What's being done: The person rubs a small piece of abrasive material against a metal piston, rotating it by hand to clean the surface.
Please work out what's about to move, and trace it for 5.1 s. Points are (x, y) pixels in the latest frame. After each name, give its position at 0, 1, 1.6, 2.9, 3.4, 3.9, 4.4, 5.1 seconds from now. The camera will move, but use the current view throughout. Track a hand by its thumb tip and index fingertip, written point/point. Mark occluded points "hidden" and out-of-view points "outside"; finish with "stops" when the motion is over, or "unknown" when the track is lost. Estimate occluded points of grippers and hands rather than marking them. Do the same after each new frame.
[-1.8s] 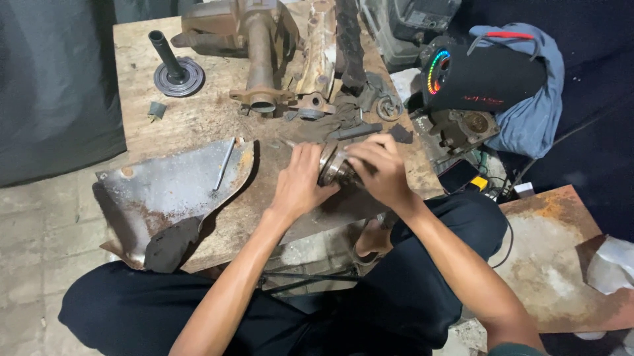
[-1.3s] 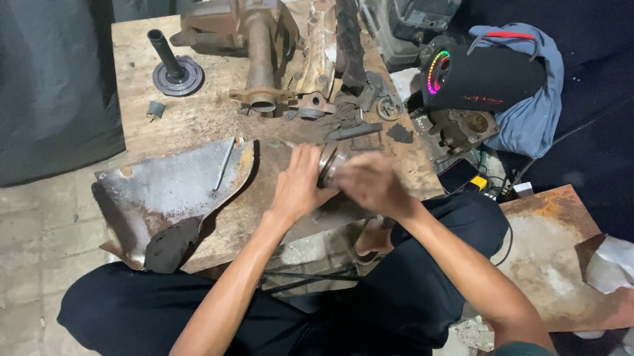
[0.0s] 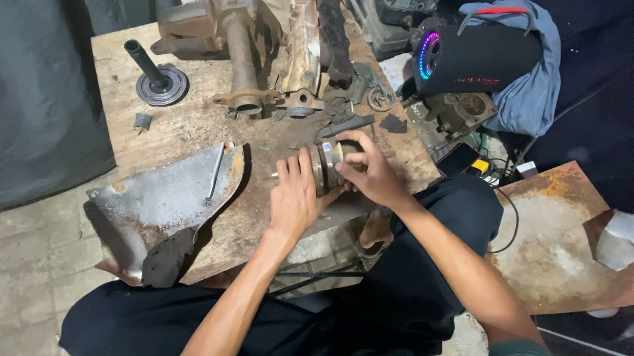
small piece of sandpaper: (338, 153) (341, 139) (335, 144) (339, 153) (342, 166) (338, 152) stops
left hand: (342, 196)/(299, 152) (341, 202)/(304, 157) (340, 197)/(302, 157) (342, 203)/(305, 156) (342, 199)/(304, 156) (342, 198)/(304, 153) (338, 201)/(303, 154) (338, 209)/(304, 159)
right hand: (336, 165)/(336, 138) (344, 148)/(349, 155) (338, 152)/(339, 139) (338, 155)/(339, 153) (338, 171)/(340, 170) (336, 158)/(341, 155) stops

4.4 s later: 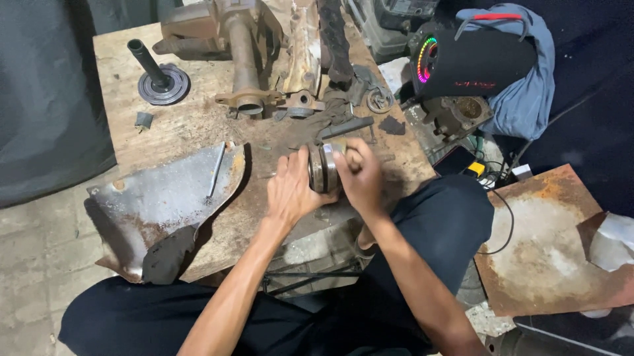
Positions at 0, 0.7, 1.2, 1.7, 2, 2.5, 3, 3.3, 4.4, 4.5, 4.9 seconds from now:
small piece of sandpaper: (339, 149) (337, 145) (335, 146) (340, 162) (339, 159) (339, 162) (334, 152) (336, 169) (337, 163) stops
left hand: (339, 197)/(305, 151) (338, 205)/(305, 155) (338, 206)/(306, 154) (336, 206)/(305, 153) (334, 205)/(306, 155) (335, 204)/(305, 154) (335, 205)/(305, 153) (332, 205)/(304, 157) stops
right hand: (337, 153)/(340, 148) (338, 151)/(342, 152) (337, 151)/(342, 153) (338, 171)/(340, 176) (339, 168)/(341, 173) (337, 171)/(342, 173) (338, 158)/(343, 164) (334, 175)/(337, 179) (338, 168)/(343, 177) stops

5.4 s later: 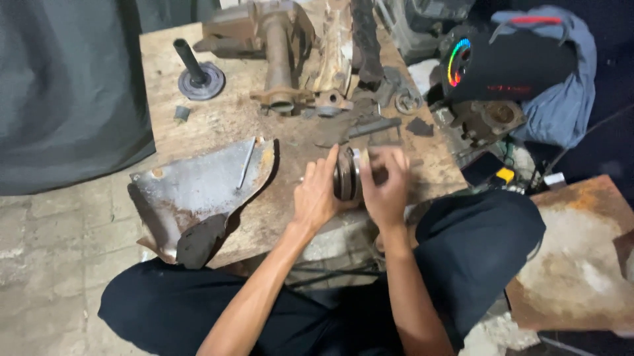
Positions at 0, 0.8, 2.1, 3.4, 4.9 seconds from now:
left hand: (358, 204)/(333, 146) (359, 198)/(330, 143) (361, 196)/(327, 142) (352, 200)/(340, 145) (357, 207)/(352, 146)
right hand: (361, 157)/(372, 173) (358, 170)/(369, 163) (360, 163)/(370, 168) (363, 167)/(374, 154) (363, 153)/(368, 155)

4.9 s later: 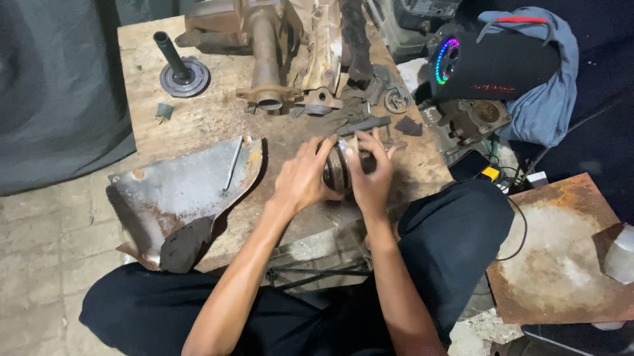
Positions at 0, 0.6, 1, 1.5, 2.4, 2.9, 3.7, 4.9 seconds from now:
small piece of sandpaper: (352, 144) (350, 136) (349, 135) (348, 135) (368, 177) (369, 168) (367, 173) (360, 161)
right hand: (346, 147)/(351, 149) (346, 144)/(355, 154) (343, 140)/(357, 149) (344, 140)/(357, 150) (365, 176)/(372, 179) (372, 168)/(365, 172) (365, 178)/(371, 169) (356, 163)/(360, 162)

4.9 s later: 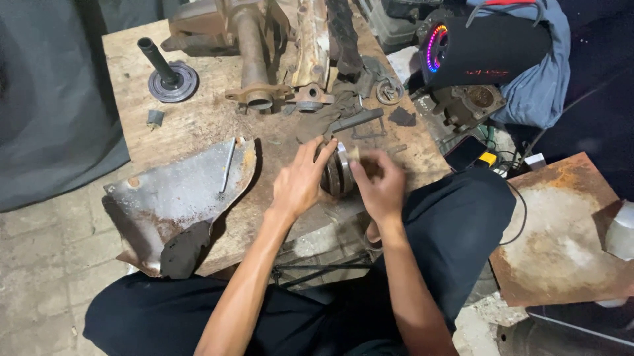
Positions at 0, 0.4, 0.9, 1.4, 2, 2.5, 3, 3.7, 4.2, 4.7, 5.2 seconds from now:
small piece of sandpaper: (354, 155) (351, 156) (374, 158) (355, 163) (345, 148) (351, 154) (354, 161) (353, 149) (356, 157) (351, 143) (347, 130)
left hand: (330, 200)/(334, 145) (328, 202)/(332, 145) (323, 185)/(333, 150) (324, 196)/(330, 147) (321, 205)/(332, 149) (318, 178)/(338, 147) (323, 202)/(335, 147) (326, 207)/(338, 149) (329, 202)/(339, 144) (334, 193)/(332, 139) (332, 197)/(332, 138)
right hand: (350, 158)/(355, 156) (350, 163)/(359, 173) (372, 161)/(373, 172) (358, 169)/(359, 179) (346, 154)/(352, 161) (351, 161)/(354, 171) (352, 166)/(356, 179) (348, 152)/(351, 167) (353, 163)/(352, 177) (349, 150)/(354, 158) (349, 135)/(355, 144)

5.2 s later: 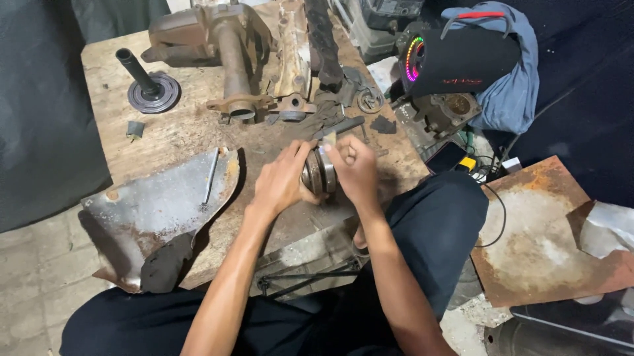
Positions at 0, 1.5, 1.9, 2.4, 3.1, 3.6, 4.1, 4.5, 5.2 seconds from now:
small piece of sandpaper: (329, 140) (331, 145) (332, 150) (332, 158) (330, 158) (336, 172) (337, 185) (377, 198) (337, 179)
left hand: (316, 207)/(315, 148) (313, 210)/(319, 148) (313, 209)/(315, 149) (312, 212)/(317, 150) (312, 213)/(316, 154) (314, 215)/(318, 153) (311, 213)/(317, 155) (320, 208)/(312, 152) (322, 195)/(309, 145)
right hand: (331, 145)/(337, 153) (330, 150)/(338, 162) (329, 156)/(336, 164) (328, 166)/(335, 173) (323, 169)/(338, 173) (332, 178)/(339, 188) (334, 191)/(344, 197) (375, 199)/(380, 203) (337, 183)/(344, 185)

